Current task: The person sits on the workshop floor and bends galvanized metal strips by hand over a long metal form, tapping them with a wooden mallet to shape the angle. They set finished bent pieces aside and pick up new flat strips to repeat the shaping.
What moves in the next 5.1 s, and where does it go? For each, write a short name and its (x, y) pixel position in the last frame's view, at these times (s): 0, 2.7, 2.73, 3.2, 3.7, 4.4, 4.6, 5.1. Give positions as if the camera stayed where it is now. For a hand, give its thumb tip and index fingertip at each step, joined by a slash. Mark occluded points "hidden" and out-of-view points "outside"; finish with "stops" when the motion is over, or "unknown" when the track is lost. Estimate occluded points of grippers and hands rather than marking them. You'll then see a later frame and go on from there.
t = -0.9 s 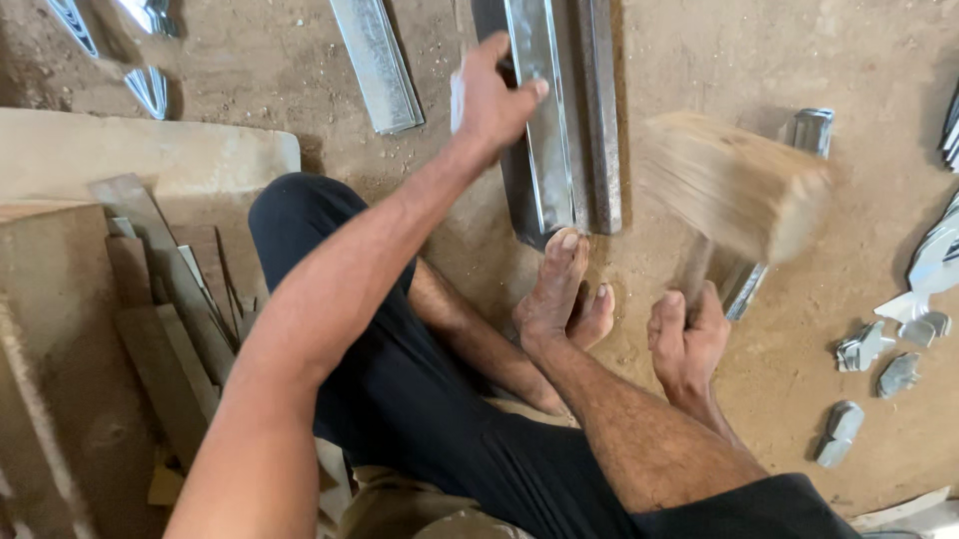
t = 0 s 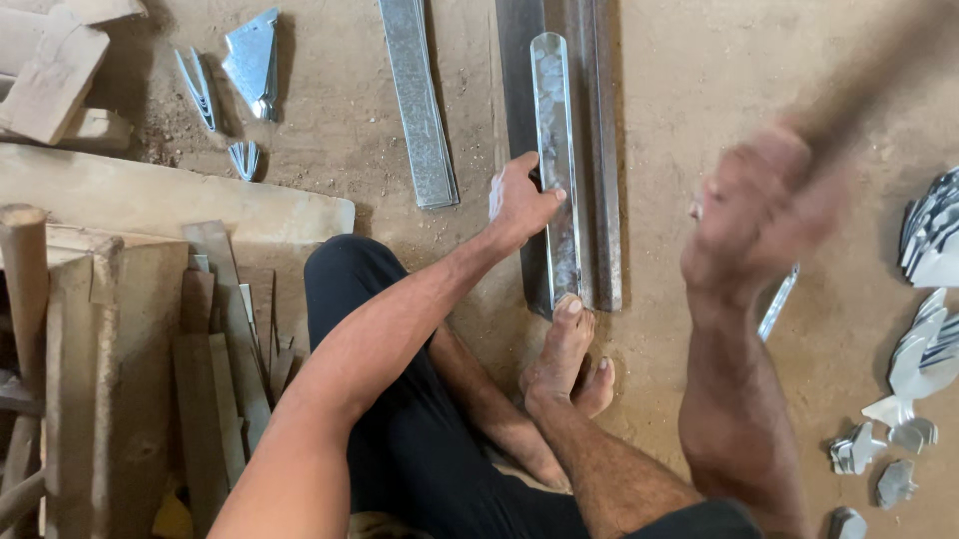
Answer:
wooden mallet: (877, 78) (871, 452) (861, 421) (731, 261) (743, 332) (734, 283) (669, 284) (723, 292)
stack of long creased metal strips: (557, 168) hidden hidden hidden (558, 192) (551, 162) (571, 148) (609, 271)
right hand: (739, 145)/(710, 151) (720, 375)/(712, 359) (686, 357)/(690, 349) (659, 352)/(667, 346) (667, 411)/(663, 412) (660, 365)/(661, 365) (671, 349)/(701, 340) (554, 238)/(560, 224)

